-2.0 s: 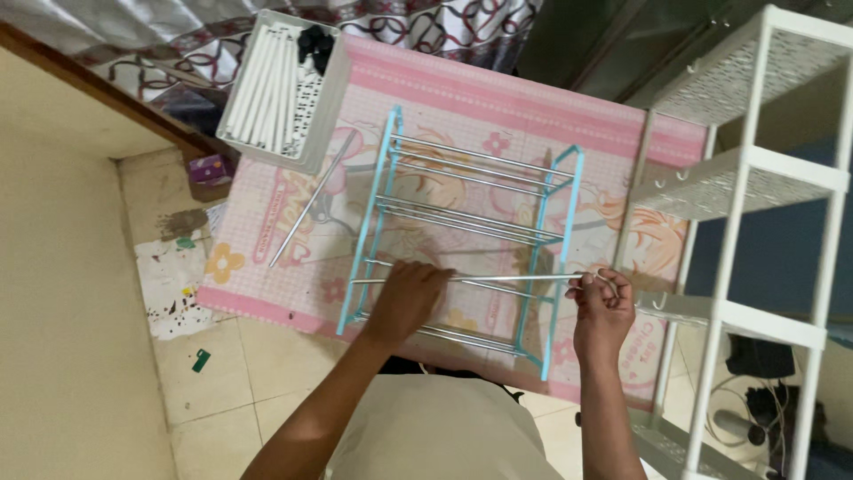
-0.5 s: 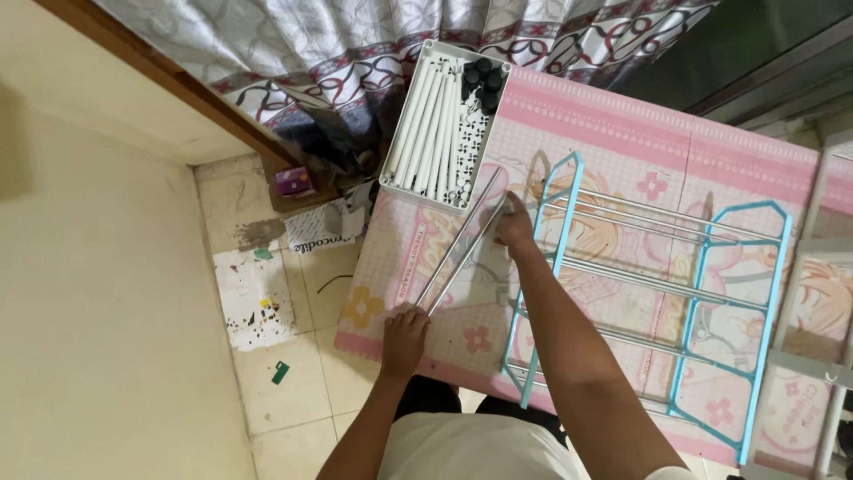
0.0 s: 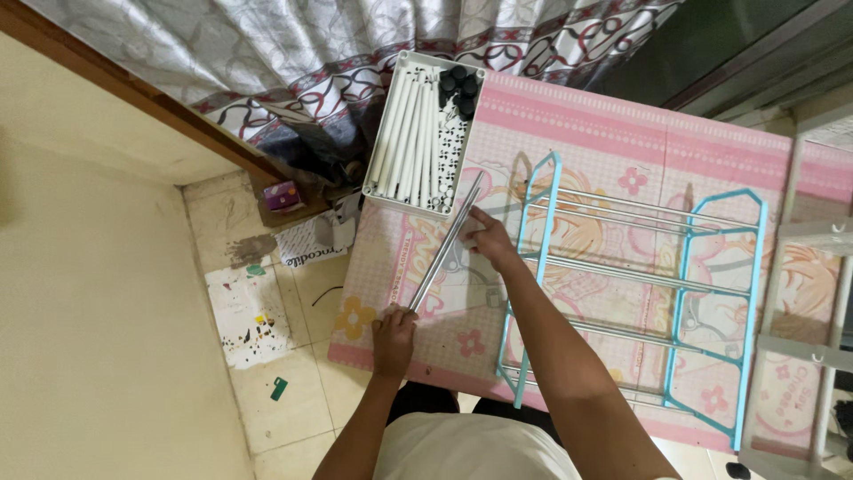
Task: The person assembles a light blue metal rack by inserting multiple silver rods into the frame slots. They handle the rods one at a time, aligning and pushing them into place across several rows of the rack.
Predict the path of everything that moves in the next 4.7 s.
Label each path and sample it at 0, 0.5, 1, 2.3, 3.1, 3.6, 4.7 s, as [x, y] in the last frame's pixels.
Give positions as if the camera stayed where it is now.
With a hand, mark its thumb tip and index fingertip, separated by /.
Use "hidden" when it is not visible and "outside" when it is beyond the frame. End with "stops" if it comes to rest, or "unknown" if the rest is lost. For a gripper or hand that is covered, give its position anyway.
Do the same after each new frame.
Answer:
light blue rack with silver rods: [626, 293] [626, 293] [628, 290] [639, 314] [639, 313] [640, 314] [613, 314]
silver metal rod: [646, 277] [646, 277] [643, 270] [646, 297] [644, 296] [645, 296] [603, 287]
left hand: [415, 325]/[416, 317] [443, 317]/[444, 308] [546, 304]/[538, 271] [556, 310]/[554, 279] [556, 309]/[554, 279] [560, 309]/[557, 276] [700, 315]/[704, 302]
right hand: [473, 238]/[470, 210] [524, 261]/[516, 239] [605, 264]/[608, 248] [567, 292]/[564, 283] [564, 291]/[554, 284] [567, 296]/[564, 284] [740, 331]/[748, 308]

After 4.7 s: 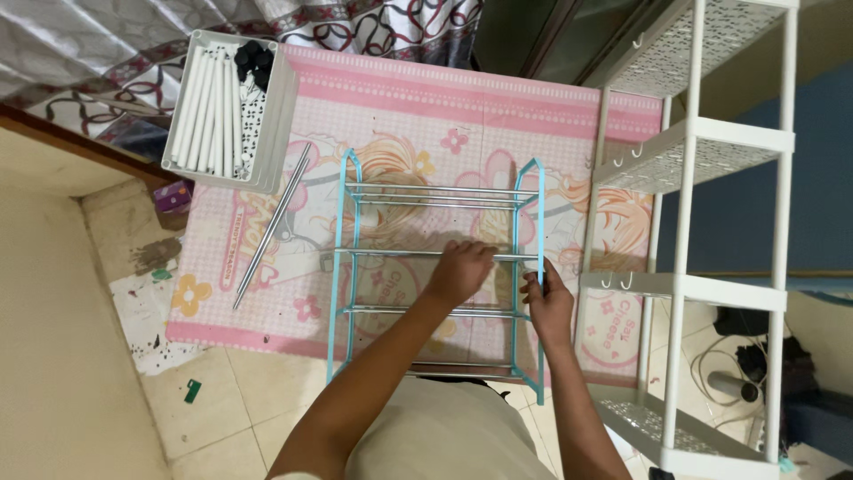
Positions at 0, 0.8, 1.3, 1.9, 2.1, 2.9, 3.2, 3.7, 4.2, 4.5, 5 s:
silver metal rod: [429, 253] [439, 257] [422, 261] [400, 281] [399, 277] [306, 257] [296, 258] [298, 251] [288, 250] [281, 240] [275, 248]
left hand: [488, 266]/[492, 253] [539, 271]/[527, 265] [510, 277]/[509, 272] [477, 287]/[482, 282] [436, 284]/[441, 278] [240, 334]/[238, 321] [235, 342]/[236, 326] [227, 331]/[232, 316] [233, 323]/[227, 307] [232, 315]/[227, 300] [320, 274]/[318, 257]
right hand: [531, 278]/[540, 256] [534, 291]/[544, 263] [532, 283]/[552, 254] [505, 285]/[503, 275] [505, 277]/[504, 269] [319, 203]/[322, 194] [300, 190]/[305, 184] [316, 207]/[312, 182] [300, 213]/[298, 178] [298, 228]/[297, 211] [409, 244]/[402, 231]

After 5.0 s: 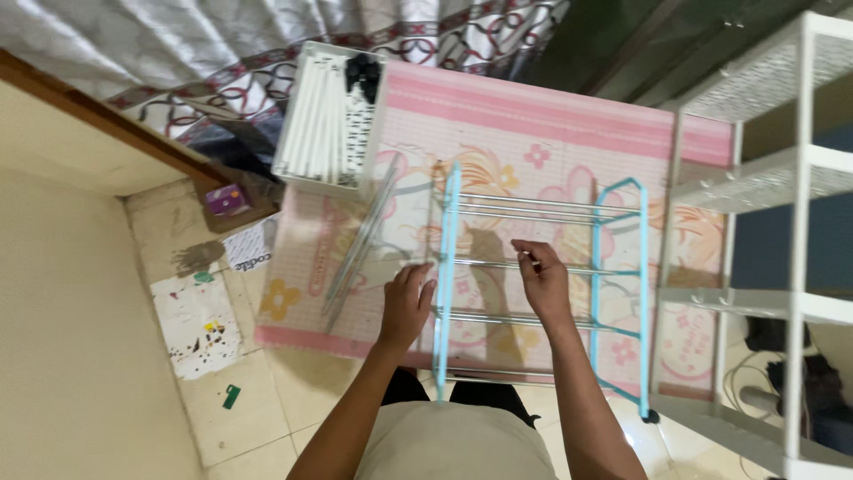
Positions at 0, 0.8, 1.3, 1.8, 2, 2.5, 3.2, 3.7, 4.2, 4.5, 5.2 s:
light blue rack with silver rods: [540, 287] [532, 292] [537, 312] [536, 314] [537, 308] [536, 306] [537, 309] [533, 307] [538, 304] [528, 304] [518, 303]
silver metal rod: [549, 203] [549, 203] [549, 203] [541, 230] [540, 229] [540, 228] [541, 231] [540, 228] [538, 227] [530, 227] [521, 229]
left hand: [433, 284]/[430, 267] [446, 277]/[442, 247] [450, 298]/[442, 271] [446, 266]/[439, 240] [449, 268]/[442, 240] [449, 269]/[442, 242] [448, 270]/[441, 243] [445, 268]/[437, 238] [530, 247]/[536, 222] [600, 243]/[604, 222] [642, 235]/[630, 229]
right hand: [522, 255]/[515, 242] [629, 286]/[632, 263] [631, 304]/[635, 283] [484, 231]/[482, 213] [455, 229]/[454, 222] [452, 231]/[449, 224] [452, 232]/[448, 229] [478, 234]/[472, 213] [650, 250]/[656, 231] [639, 250]/[648, 231] [635, 254]/[637, 233]

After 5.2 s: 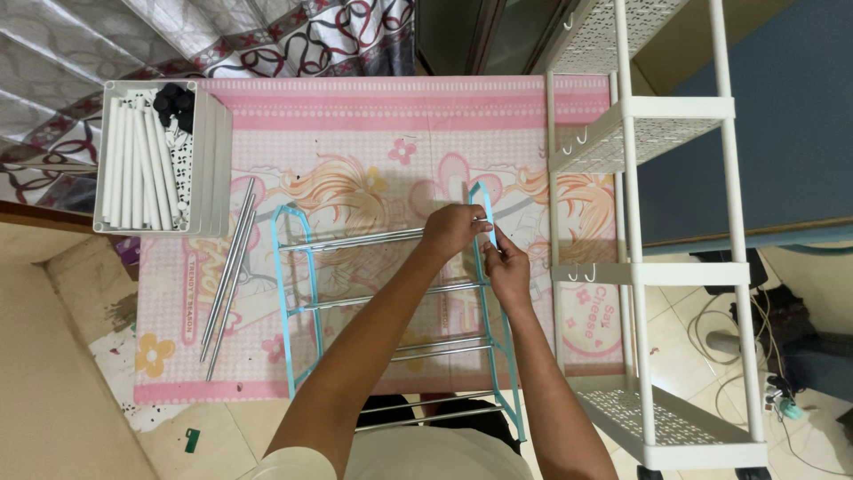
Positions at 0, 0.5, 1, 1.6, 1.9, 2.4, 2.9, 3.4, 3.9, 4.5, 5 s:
light blue rack with silver rods: [393, 313] [395, 312] [396, 314] [399, 310] [399, 310] [399, 310] [399, 310] [399, 310] [399, 310] [406, 305] [409, 291]
silver metal rod: [384, 236] [377, 236] [380, 233] [353, 265] [319, 293] [250, 305] [270, 294] [264, 285] [240, 287] [247, 296] [247, 296]
silver metal rod: [413, 421] [413, 421] [413, 421] [413, 421] [413, 421] [413, 421] [413, 421] [413, 421] [413, 421] [413, 421] [419, 399]
left hand: [489, 227]/[481, 221] [489, 230]/[479, 222] [490, 231]/[469, 231] [435, 263]/[438, 259] [328, 304]/[338, 282] [174, 403]/[178, 391] [206, 382]/[201, 376] [220, 365]/[212, 355] [204, 375]/[201, 364] [301, 413]/[288, 385] [309, 445]/[293, 408]
right hand: [486, 247]/[488, 224] [487, 247]/[487, 224] [486, 249]/[483, 231] [458, 258]/[460, 250] [421, 255]/[420, 246] [262, 265]/[255, 239] [264, 262]/[280, 229] [259, 295]/[244, 278] [250, 332]/[232, 314] [393, 363]/[382, 352] [356, 417]/[347, 399]

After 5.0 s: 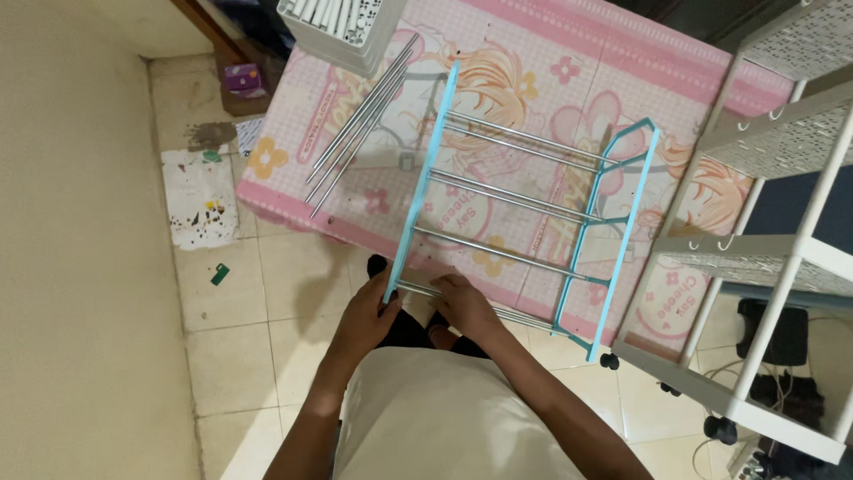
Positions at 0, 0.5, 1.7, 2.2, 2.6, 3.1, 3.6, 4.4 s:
light blue rack with silver rods: [520, 213] [532, 203] [545, 186] [539, 185] [540, 191] [544, 194] [544, 187] [527, 184]
silver metal rod: [490, 313] [509, 306] [521, 283] [514, 283] [519, 287] [526, 292] [523, 285] [504, 283]
left hand: [397, 303]/[394, 266] [402, 286]/[402, 259] [418, 271]/[419, 247] [407, 272]/[413, 248] [402, 269]/[408, 249] [426, 285]/[448, 254] [516, 289]/[528, 274] [603, 311]/[593, 305]
right hand: [436, 302]/[432, 283] [434, 290]/[424, 277] [424, 267]/[427, 259] [415, 269]/[420, 260] [415, 270]/[425, 263] [463, 281]/[462, 263] [642, 298]/[639, 286] [630, 310]/[641, 289]

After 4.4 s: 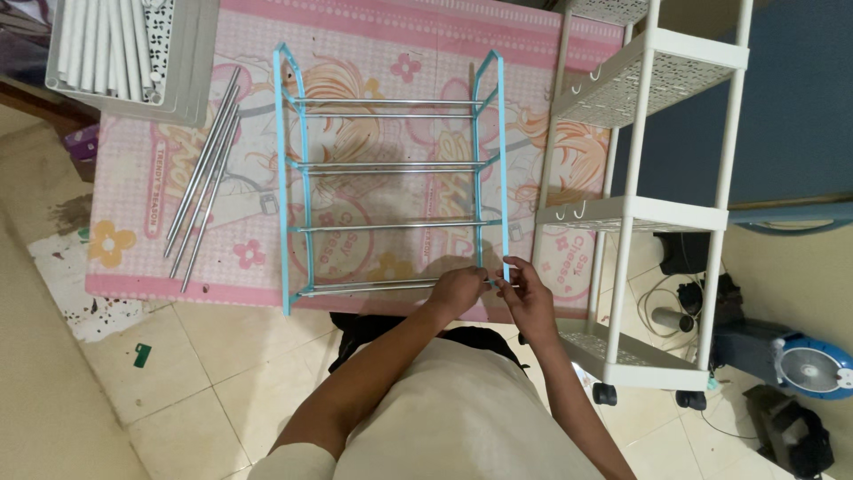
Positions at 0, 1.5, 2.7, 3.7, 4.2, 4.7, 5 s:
silver metal rod: [397, 287] [392, 294] [420, 271] [161, 207] [185, 202] [194, 195] [181, 191]
left hand: [489, 287]/[481, 284] [471, 304]/[477, 299] [429, 273]/[436, 263] [116, 313]/[111, 304] [154, 298]/[156, 287] [167, 282]/[166, 270] [160, 280]/[156, 268]
right hand: [501, 282]/[506, 260] [493, 294]/[492, 282] [533, 255]/[532, 252] [212, 137]/[213, 115] [229, 152]/[233, 120] [235, 166]/[234, 141] [216, 183]/[223, 159]

